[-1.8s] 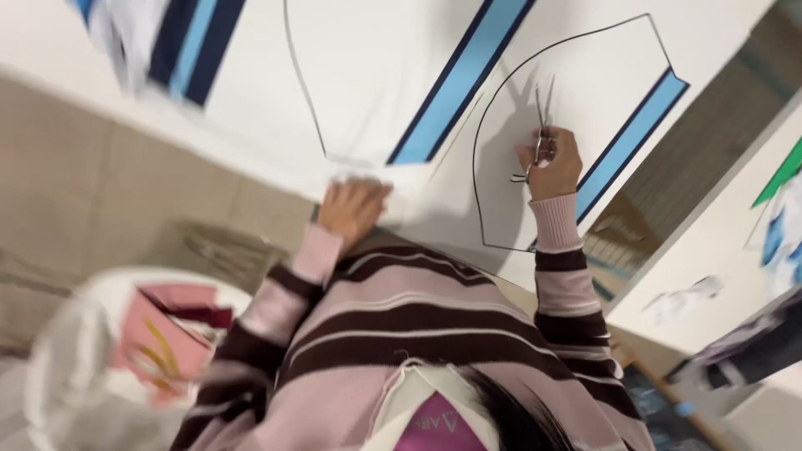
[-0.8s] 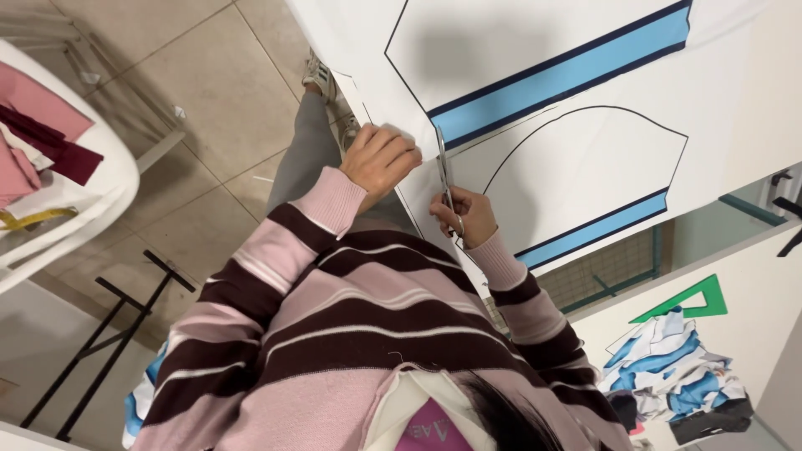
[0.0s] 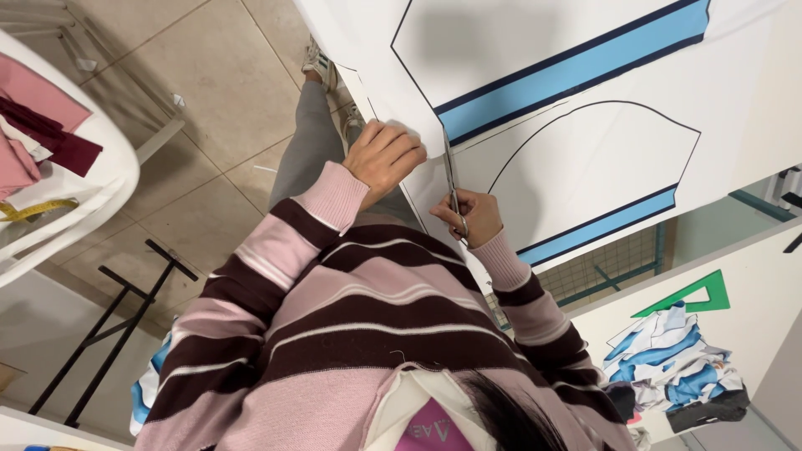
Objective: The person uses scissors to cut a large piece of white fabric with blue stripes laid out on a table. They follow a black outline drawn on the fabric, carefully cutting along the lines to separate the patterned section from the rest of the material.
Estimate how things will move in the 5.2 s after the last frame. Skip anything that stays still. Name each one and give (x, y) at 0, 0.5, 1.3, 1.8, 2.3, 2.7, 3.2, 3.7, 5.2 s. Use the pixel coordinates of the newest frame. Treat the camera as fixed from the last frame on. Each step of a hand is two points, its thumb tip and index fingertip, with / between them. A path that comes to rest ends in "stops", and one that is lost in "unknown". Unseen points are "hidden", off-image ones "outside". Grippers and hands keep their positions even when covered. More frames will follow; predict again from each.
metal scissors: (452, 185) (451, 176) (459, 172) (469, 176) (468, 178) (460, 164) (462, 161) (461, 156) (463, 142)
large white fabric with blue stripes: (506, 68) (508, 74) (509, 83) (510, 86) (507, 87) (508, 85) (510, 81) (515, 82) (523, 75)
left hand: (413, 161)/(420, 150) (415, 164)/(422, 155) (416, 172)/(425, 160) (415, 175)/(427, 163) (414, 177)/(426, 167) (411, 179)/(425, 171) stops
right hand: (432, 208)/(445, 217) (435, 198)/(441, 209) (448, 198)/(454, 205) (451, 207)/(471, 205) (452, 210)/(467, 213) (446, 196)/(456, 197) (448, 195)/(459, 196) (447, 191)/(456, 192) (446, 175)/(459, 177)

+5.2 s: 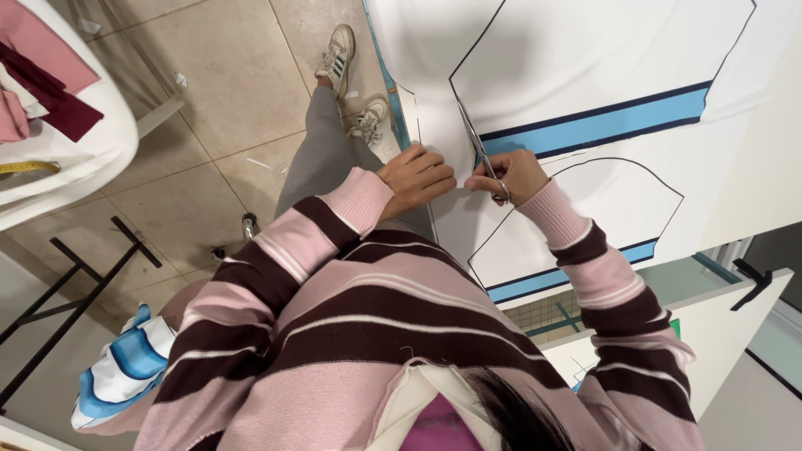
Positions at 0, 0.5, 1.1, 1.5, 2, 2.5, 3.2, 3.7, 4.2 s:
metal scissors: (481, 153) (476, 138) (475, 133) (477, 117) (457, 170) (431, 157) (419, 157) (420, 157) (425, 136)
large white fabric with blue stripes: (539, 88) (541, 85) (542, 82) (552, 71) (530, 42) (487, 34) (472, 53) stops
left hand: (436, 186)/(452, 180) (438, 187)/(451, 181) (441, 185)/(454, 180) (442, 186)/(457, 178) (399, 82)/(397, 48) (410, 122)/(413, 110) (405, 125)/(407, 118) (404, 125)/(405, 116) (399, 132)/(402, 123)
right hand: (466, 184)/(477, 187) (461, 169)/(470, 173) (460, 162)/(470, 170) (457, 150)/(470, 160) (445, 190)/(446, 208) (416, 165)/(414, 180) (400, 169)/(402, 182) (399, 172)/(404, 185) (406, 149)/(404, 171)

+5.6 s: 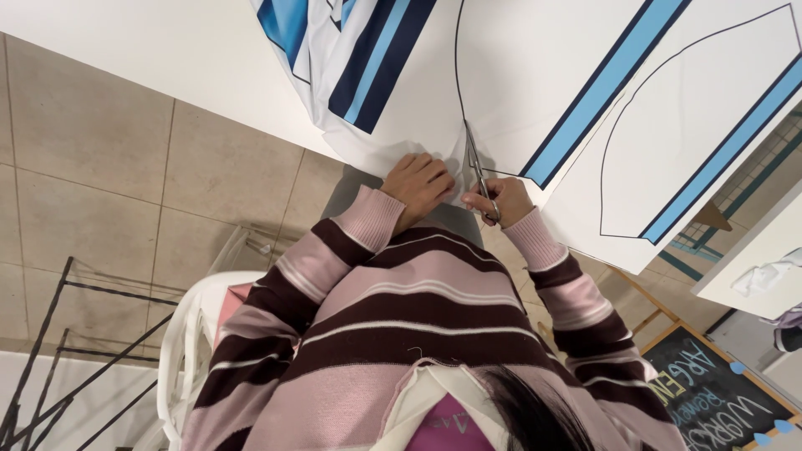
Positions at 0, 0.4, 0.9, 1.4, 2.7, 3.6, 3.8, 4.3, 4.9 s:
metal scissors: (479, 173) (479, 161) (482, 163) (482, 155) (521, 210) (466, 175) (470, 180) (473, 166) (472, 164)
left hand: (448, 191)/(448, 183) (448, 199)/(451, 192) (446, 199)/(449, 193) (448, 202)/(450, 197) (444, 156)/(439, 122) (443, 166)/(438, 154) stops
right hand: (462, 197)/(473, 208) (466, 187)/(471, 197) (467, 188)/(476, 198) (467, 182)/(473, 193) (500, 207)/(510, 196) (451, 201)/(459, 205) (453, 202)/(462, 206) (458, 191)/(463, 197) (453, 190)/(464, 197)

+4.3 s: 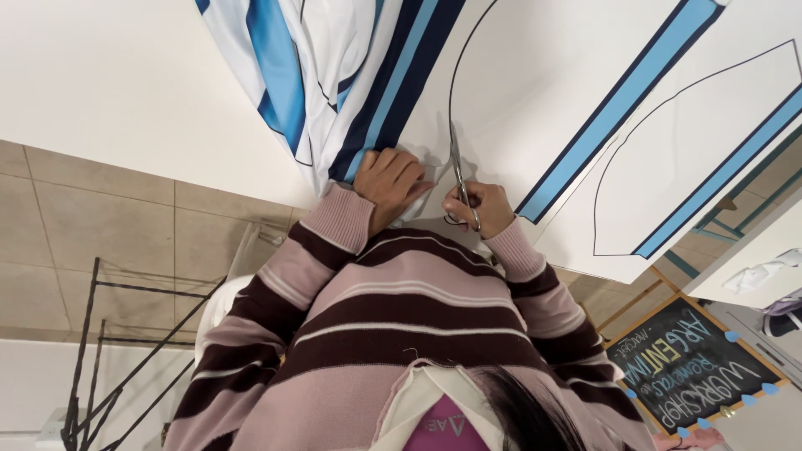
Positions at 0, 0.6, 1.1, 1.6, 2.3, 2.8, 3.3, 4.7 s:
metal scissors: (459, 175) (458, 173) (457, 161) (457, 157) (454, 146) (513, 209) (514, 204) (463, 181)
large white fabric with blue stripes: (486, 106) (487, 103) (490, 101) (493, 99) (494, 99) (479, 86) (459, 83) (483, 103)
left hand: (427, 182)/(417, 173) (426, 181)/(416, 173) (426, 182)/(418, 175) (426, 184)/(417, 178) (425, 185)/(418, 177) (369, 159)/(370, 148) (293, 90)/outside (432, 173)/(428, 172)
right hand: (444, 203)/(450, 207) (440, 201)/(452, 206) (436, 185)/(445, 193) (438, 181)/(447, 193) (433, 168)/(441, 180) (473, 210)/(502, 194) (485, 214)/(520, 200) (443, 202)/(446, 204)

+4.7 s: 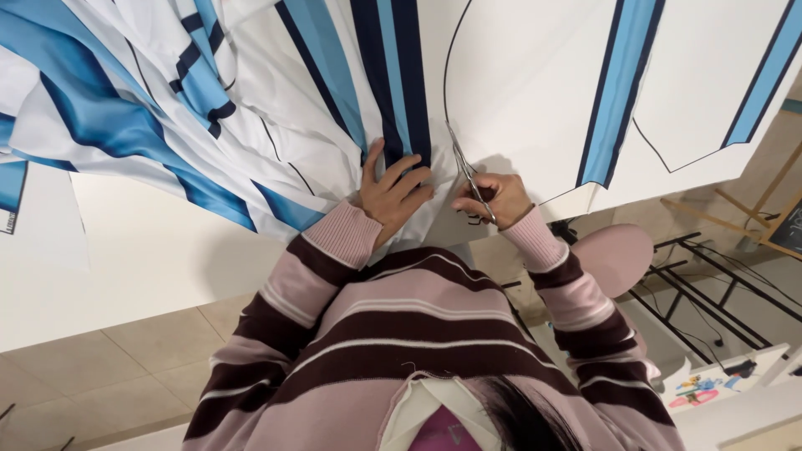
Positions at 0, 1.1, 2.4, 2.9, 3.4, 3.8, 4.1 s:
metal scissors: (467, 175) (468, 165) (463, 146) (462, 149) (456, 133) (456, 128) (516, 163)
large white fabric with blue stripes: (445, 100) (449, 93) (451, 91) (450, 89) (451, 85) (453, 78) (445, 87)
left hand: (427, 187)/(422, 188) (425, 198)/(431, 193) (428, 200)/(431, 196) (430, 202)/(432, 195) (430, 203)/(431, 195) (419, 194)/(430, 181) unknown
right hand: (454, 205)/(461, 202) (452, 193)/(457, 196) (442, 172)/(449, 181) (442, 174)/(449, 184) (436, 156)/(440, 168) (437, 154)/(441, 167) (475, 170)/(495, 159)

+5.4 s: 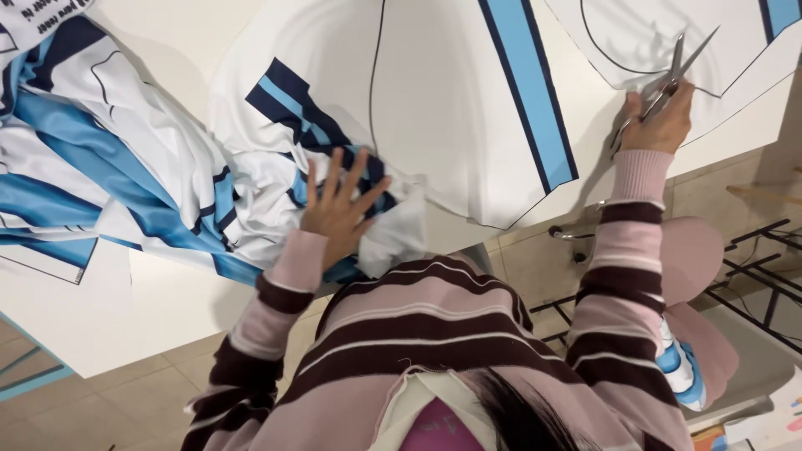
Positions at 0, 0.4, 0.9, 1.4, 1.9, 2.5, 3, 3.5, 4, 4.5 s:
metal scissors: (667, 85) (664, 73) outside outside (512, 129) (645, 7) outside outside (503, 138) (487, 113)
large white fabric with blue stripes: (386, 138) (355, 120) (382, 70) (384, 72) (406, 70) (420, 86) (389, 18) (396, 15) (410, 48) (409, 66)
left hand: (375, 218)/(390, 174) (277, 159)/(315, 129) (477, 176)/(490, 127) (476, 162)/(473, 113) (400, 147)/(388, 130) (366, 66)/(343, 2) (347, 72)/(301, 29) (364, 75)/(319, 25) (427, 123)/(430, 99) (421, 142)/(428, 125)
right hand: (629, 96)/(667, 82) (638, 83)/(670, 69) outside outside (520, 130)/(509, 102) (593, 17)/outside outside outside (498, 154)/(501, 144) (487, 140)/(490, 137)

